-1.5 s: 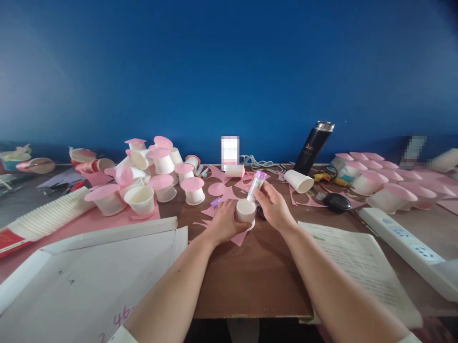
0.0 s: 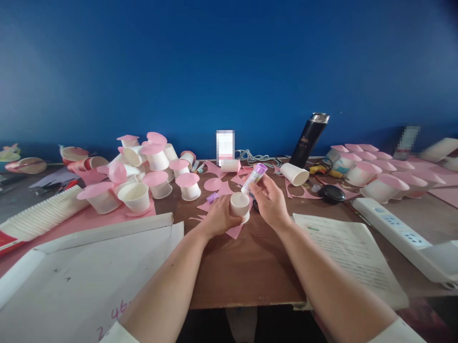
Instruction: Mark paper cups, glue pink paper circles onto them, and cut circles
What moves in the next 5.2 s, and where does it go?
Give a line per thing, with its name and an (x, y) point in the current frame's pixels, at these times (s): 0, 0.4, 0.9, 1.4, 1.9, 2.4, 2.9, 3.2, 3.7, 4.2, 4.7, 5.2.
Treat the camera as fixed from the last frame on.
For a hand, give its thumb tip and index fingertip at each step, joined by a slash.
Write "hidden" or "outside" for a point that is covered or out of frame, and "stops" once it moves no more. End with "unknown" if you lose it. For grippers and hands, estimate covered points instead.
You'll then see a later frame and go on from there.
purple and white glue stick: (254, 178) (240, 184) (241, 185) (242, 184) (249, 182) (242, 186) (250, 182) (257, 179) (253, 180) (241, 185) (257, 177) (242, 185)
right hand: (252, 183)/(249, 175) (240, 194)/(235, 181) (239, 193)/(238, 184) (239, 192)/(242, 186) (244, 189)/(248, 181) (241, 193)/(242, 186) (243, 190)/(246, 183) (249, 185)/(252, 180) (245, 188)/(249, 181) (241, 191)/(244, 183) (249, 185)/(252, 179) (240, 191)/(243, 184)

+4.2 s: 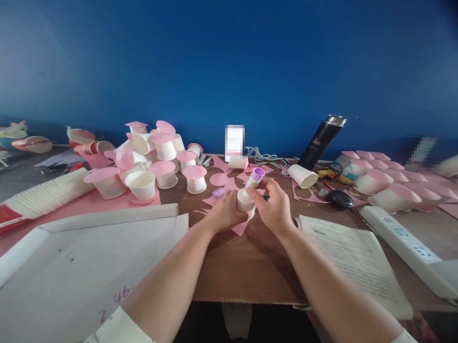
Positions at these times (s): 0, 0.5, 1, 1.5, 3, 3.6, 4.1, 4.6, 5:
purple and white glue stick: (253, 182) (270, 175) (253, 182) (251, 182) (271, 176) (252, 183) (261, 177) stops
right hand: (252, 187)/(256, 180) (261, 182)/(264, 176) (251, 187)/(254, 181) (247, 189)/(250, 183) (261, 182)/(265, 177) (247, 193)/(251, 183) (253, 185)/(255, 178) (251, 183)/(256, 179) (253, 181)/(259, 178)

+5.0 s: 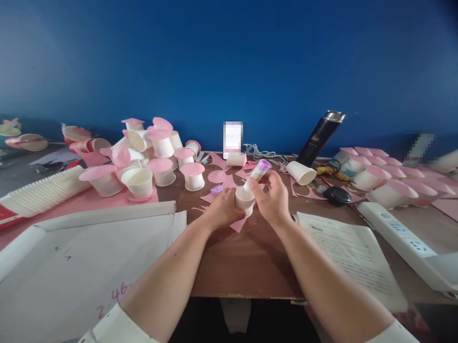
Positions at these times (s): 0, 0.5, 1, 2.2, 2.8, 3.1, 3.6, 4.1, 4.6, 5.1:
purple and white glue stick: (257, 174) (279, 170) (272, 174) (261, 178) (259, 180) (258, 180) (261, 174) (272, 175) (273, 164) (273, 164)
purple glue stick cap: (216, 190) (217, 186) (220, 188) (238, 181) (236, 183) (236, 184) (240, 176) (253, 168) (263, 163) (263, 163)
pink paper circle: (217, 176) (217, 176) (217, 176) (217, 176) hidden hidden hidden (221, 175) (219, 171) (221, 156)
left hand: (247, 211)/(242, 196) (220, 192)/(225, 185) (218, 190)/(217, 189) (238, 185)/(241, 174) (238, 186)/(242, 176) (238, 187)/(241, 177) (237, 183)/(238, 168) (220, 180)/(220, 182) (217, 186)/(221, 179) (226, 168)/(225, 170)
right hand: (250, 178)/(256, 174) (274, 168)/(276, 170) (272, 170)/(269, 172) (260, 180)/(263, 171) (258, 181)/(261, 175) (254, 182)/(259, 178) (264, 172)/(266, 174) (287, 174)/(285, 178) (281, 174)/(282, 177) (277, 172)/(278, 176)

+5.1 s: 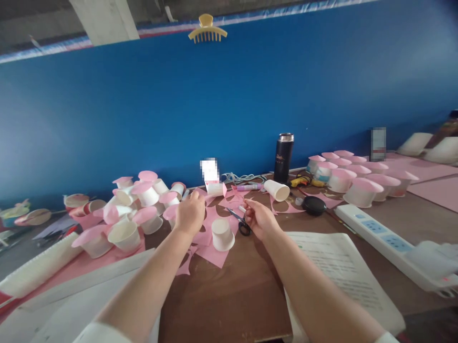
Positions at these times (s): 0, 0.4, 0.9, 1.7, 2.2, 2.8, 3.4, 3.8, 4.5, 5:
pink paper circle: (200, 193) (223, 213) (214, 216) (218, 227) stops
left hand: (201, 205)/(202, 207) (209, 224)/(214, 218) (200, 213)/(204, 219) (212, 221)/(208, 228) (213, 222)/(211, 228) (214, 227)/(209, 228) stops
right hand: (244, 199)/(247, 203) (237, 197)/(234, 204) (224, 210)/(227, 207) (223, 216)/(226, 217) (223, 218)/(225, 219) stops

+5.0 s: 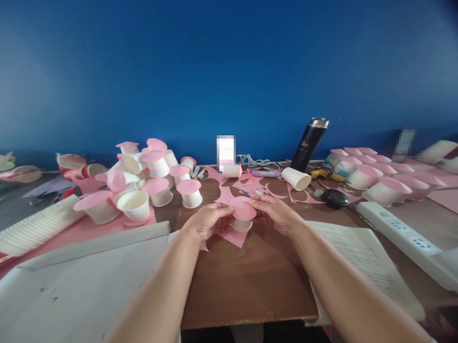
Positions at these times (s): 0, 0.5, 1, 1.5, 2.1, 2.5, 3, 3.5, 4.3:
left hand: (237, 208)/(233, 209) (235, 196)/(229, 207) (237, 197)/(233, 206) (238, 198)/(233, 207) (237, 197)/(234, 207) (233, 193)/(229, 196) (234, 199)/(231, 197) (234, 200)/(232, 199) (244, 210)/(235, 195)
right hand: (248, 201)/(246, 201) (248, 191)/(250, 205) (241, 196)/(241, 201) (241, 196)/(243, 203) (239, 197)/(239, 200) (245, 192)/(243, 195) (248, 193)/(247, 196) (247, 193)/(247, 198) (245, 213)/(243, 193)

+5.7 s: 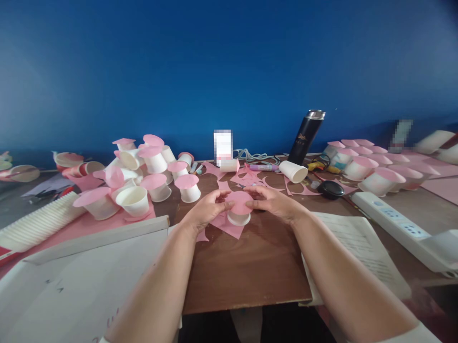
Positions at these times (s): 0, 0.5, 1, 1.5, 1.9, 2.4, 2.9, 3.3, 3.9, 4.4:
left hand: (236, 201)/(233, 190) (235, 197)/(233, 191) (235, 194)/(232, 194) (234, 192)/(233, 185) (229, 189)/(230, 188) (225, 197)/(239, 189) (231, 202)/(242, 192) (229, 206)/(241, 194) (226, 213)/(240, 191) (226, 212)/(239, 191)
right hand: (245, 202)/(242, 188) (245, 198)/(241, 188) (245, 191)/(241, 190) (248, 191)/(242, 179) (233, 204)/(232, 189) (234, 203)/(233, 189) (235, 204)/(235, 186) (234, 214)/(241, 185) (234, 221)/(247, 183) (237, 221)/(247, 183)

